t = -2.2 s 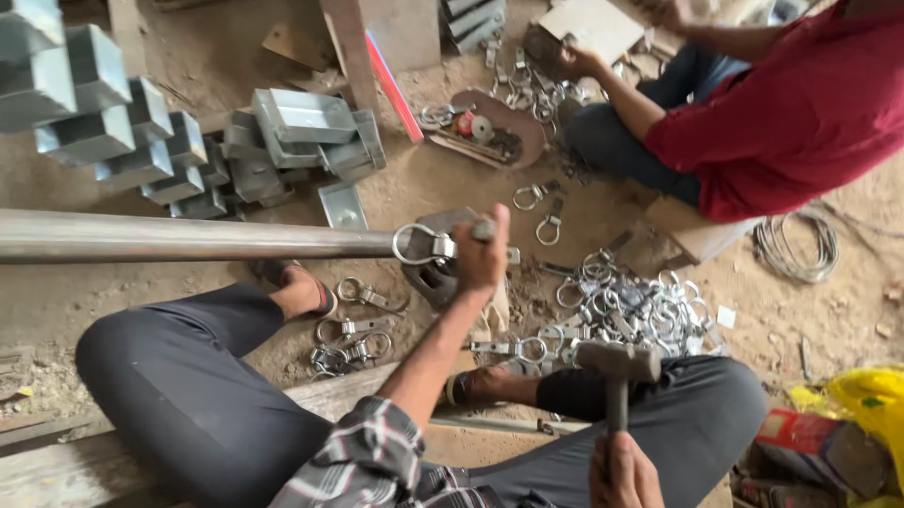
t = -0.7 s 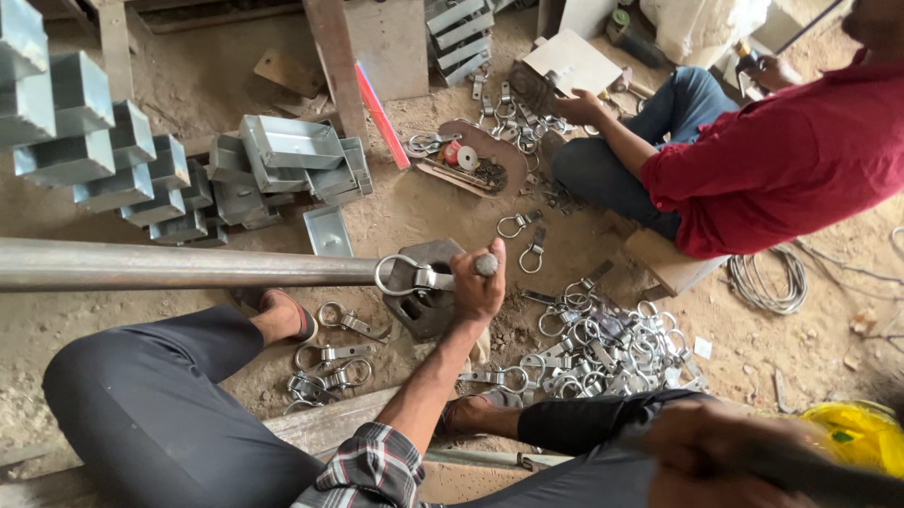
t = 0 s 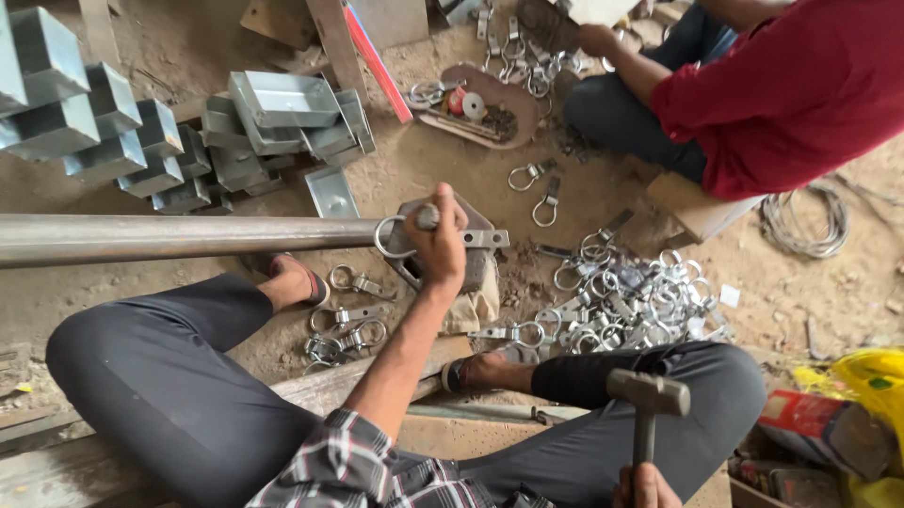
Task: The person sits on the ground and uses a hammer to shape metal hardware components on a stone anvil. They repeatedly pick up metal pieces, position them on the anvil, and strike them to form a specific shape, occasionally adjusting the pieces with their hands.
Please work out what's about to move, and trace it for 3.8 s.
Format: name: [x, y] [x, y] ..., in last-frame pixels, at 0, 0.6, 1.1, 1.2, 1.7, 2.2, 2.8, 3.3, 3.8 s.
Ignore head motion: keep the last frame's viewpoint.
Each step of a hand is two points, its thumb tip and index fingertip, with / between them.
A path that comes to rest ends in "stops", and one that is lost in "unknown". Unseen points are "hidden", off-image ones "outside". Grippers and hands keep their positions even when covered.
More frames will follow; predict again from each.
small sledge hammer: [647, 409] [640, 409] [616, 384] [591, 355] [514, 218] [639, 418] [648, 408] stops
steel punch: [427, 219] [442, 213] [471, 214] [472, 215] [474, 216] [425, 217] [442, 216] [434, 208] [449, 204]
left hand: [444, 188]/[458, 226] [460, 185]/[474, 225] [483, 188]/[485, 227] [487, 192]/[486, 229] [489, 195]/[489, 228] [440, 187]/[455, 225] [455, 192]/[472, 225] [447, 180]/[466, 216] [463, 178]/[479, 215]
right hand: [650, 466]/[629, 469] [652, 458]/[624, 490] [621, 437]/[599, 454] [600, 413]/[585, 425] [529, 299]/[539, 320] [662, 458]/[631, 472] [660, 459]/[629, 492] [669, 461]/[635, 495] [667, 462]/[636, 497]

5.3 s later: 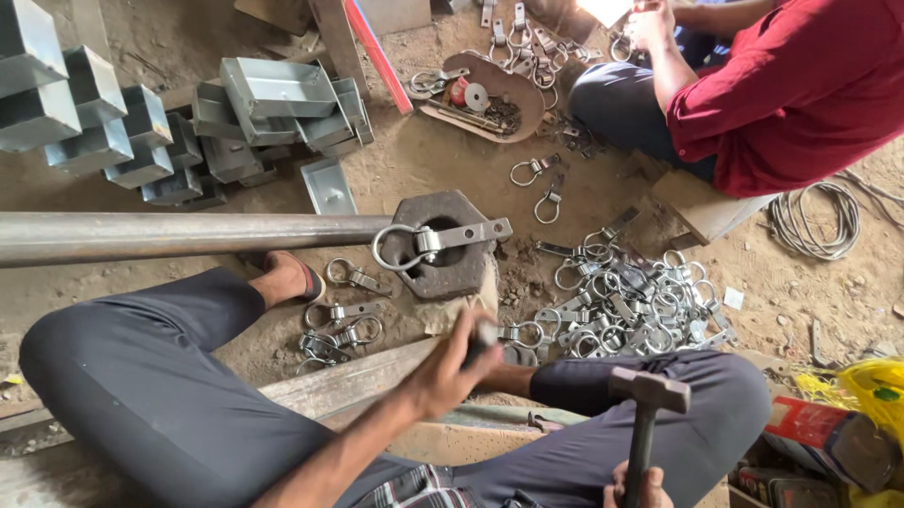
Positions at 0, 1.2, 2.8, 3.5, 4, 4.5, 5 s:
small sledge hammer: [647, 406] [609, 365] [470, 216] [813, 256] [566, 184] [474, 219] [819, 272]
metal ring with two-hole strap: [435, 240] [435, 233] [413, 256] [425, 262] [410, 251] [420, 259] [425, 263]
left hand: [495, 348]/[492, 331] [389, 268]/[408, 262] [377, 268]/[385, 275] [399, 302]/[413, 296] [384, 273]/[394, 286] [384, 274]/[394, 285] [410, 311]/[417, 304]
right hand: [666, 458]/[618, 454] [613, 421]/[599, 441] [490, 282]/[495, 294] [673, 274]/[626, 291] [577, 278]/[563, 302] [491, 286]/[500, 302] [716, 299]/[675, 287]

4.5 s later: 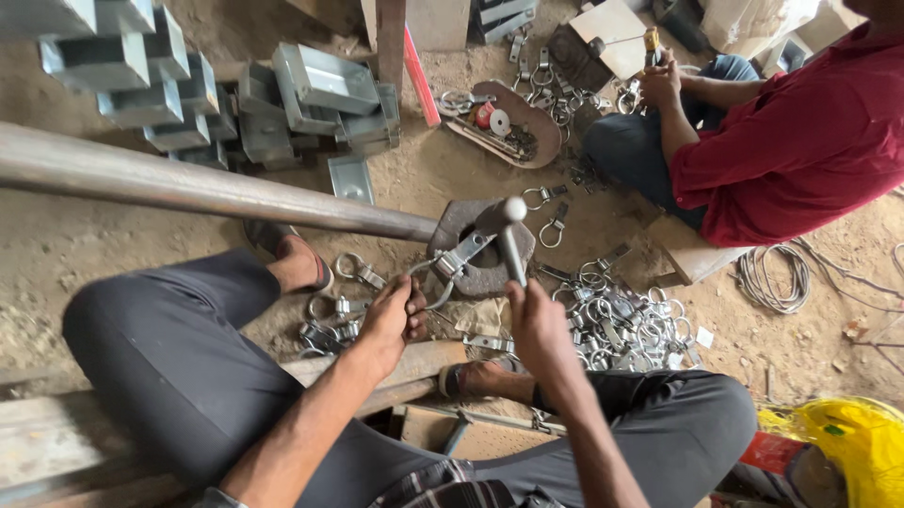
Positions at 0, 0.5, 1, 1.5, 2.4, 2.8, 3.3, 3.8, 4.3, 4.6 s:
small sledge hammer: [504, 231] [815, 283] [550, 206] [586, 216] [517, 225] [805, 170] [538, 201] [559, 216] [645, 195] [662, 206]
left hand: [406, 278]/[416, 289] [433, 313]/[439, 307] [426, 305]/[432, 303] [407, 282]/[416, 294] [424, 311]/[439, 300] [410, 282]/[422, 300] [418, 286]/[428, 306] [437, 321]/[445, 313] [408, 286]/[421, 305] [411, 286]/[420, 303]
right hand: [516, 293]/[521, 310] [732, 303]/[695, 294] [580, 275]/[567, 300] [574, 291]/[579, 286] [545, 281]/[536, 304] [736, 280]/[691, 283] [564, 271]/[555, 301] [575, 298]/[584, 299] [638, 289]/[615, 313] [596, 289]/[583, 301]

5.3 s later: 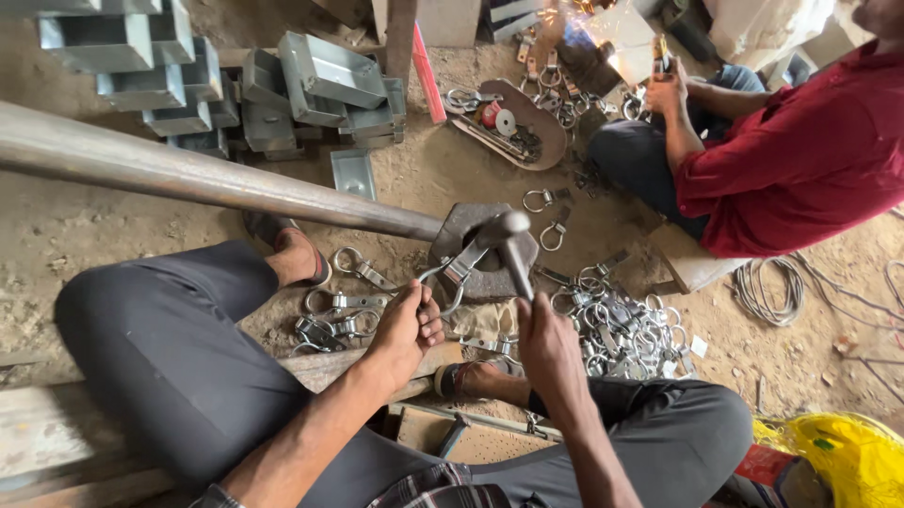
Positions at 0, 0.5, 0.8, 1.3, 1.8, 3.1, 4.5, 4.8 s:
small sledge hammer: [504, 241] [608, 230] [568, 206] [487, 254] [682, 186] [654, 201] [561, 256] [584, 267]
metal ring with two-hole strap: [459, 268] [459, 266] [460, 268] [450, 276] [468, 271] [449, 274] [443, 292] [435, 292]
left hand: [414, 283]/[423, 301] [413, 282]/[425, 301] [415, 281]/[426, 300] [414, 280]/[424, 302] [432, 322]/[440, 315] [405, 283]/[419, 302] [397, 299]/[412, 319] [387, 290]/[396, 302]
right hand: [534, 294]/[532, 306] [573, 297]/[556, 298] [583, 286]/[567, 310] [516, 313]/[515, 322] [640, 299]/[618, 312] [631, 304]/[613, 316] [577, 329]/[565, 355] [596, 353]/[587, 373]

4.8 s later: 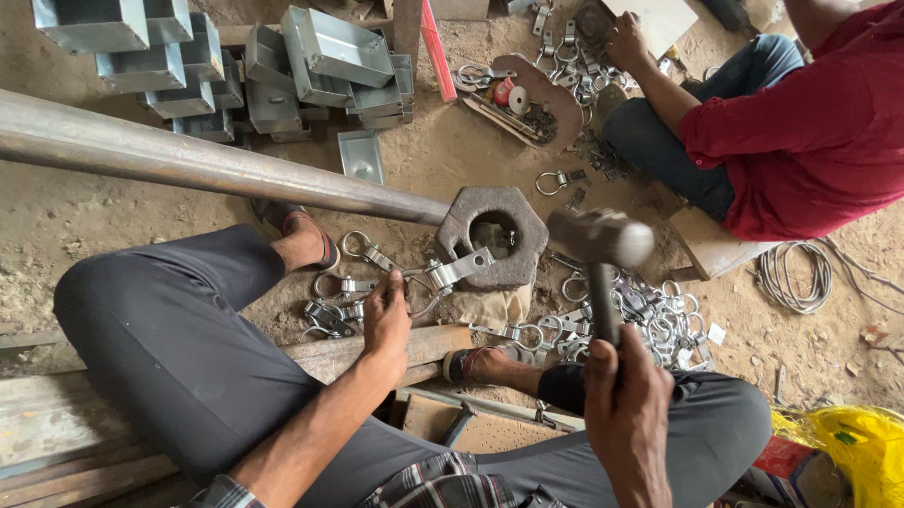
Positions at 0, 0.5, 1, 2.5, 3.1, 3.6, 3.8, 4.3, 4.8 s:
small sledge hammer: [600, 254] [528, 265] [613, 275] [593, 224] [566, 234] [542, 284] [597, 325] [633, 377] [661, 418]
metal ring with two-hole strap: [444, 275] [446, 273] [469, 289] [459, 286] [455, 285] [449, 289] [451, 295] [446, 304] [461, 302]
left hand: [394, 273]/[404, 285] [396, 269]/[409, 293] [446, 326]/[441, 320] [432, 321]/[423, 309] [424, 312]/[418, 307] [432, 315]/[421, 307] [407, 293]/[420, 302] [376, 272]/[408, 288] [383, 270]/[403, 304]
right hand: [610, 346]/[599, 365] [548, 341]/[544, 348] [623, 365]/[611, 386] [597, 328]/[597, 336] [583, 327]/[581, 338] [556, 360]/[548, 376] [605, 414]/[588, 423] unknown

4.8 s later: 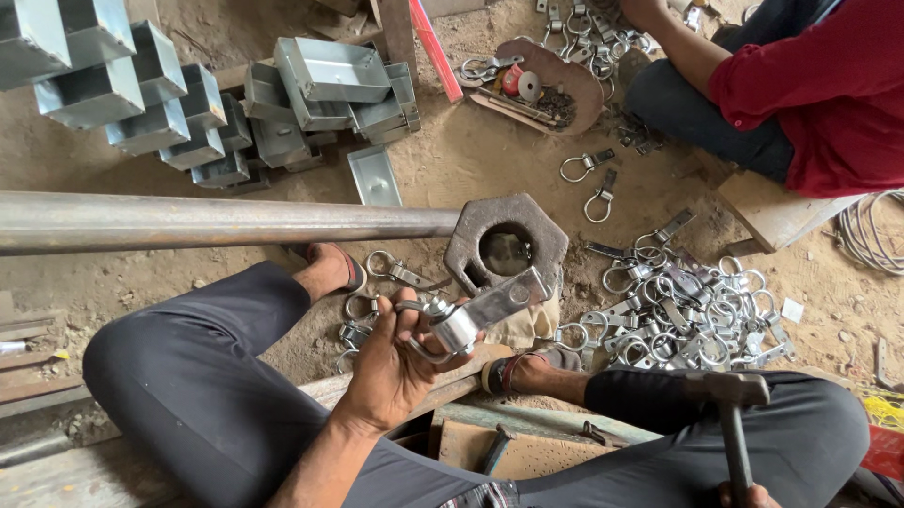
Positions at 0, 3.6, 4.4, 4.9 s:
metal ring with two-hole strap: [466, 319] [465, 83] stops
left hand: [380, 296]/[404, 330] [467, 301]/[476, 289] [452, 297]/[463, 290] [463, 307]/[473, 258]

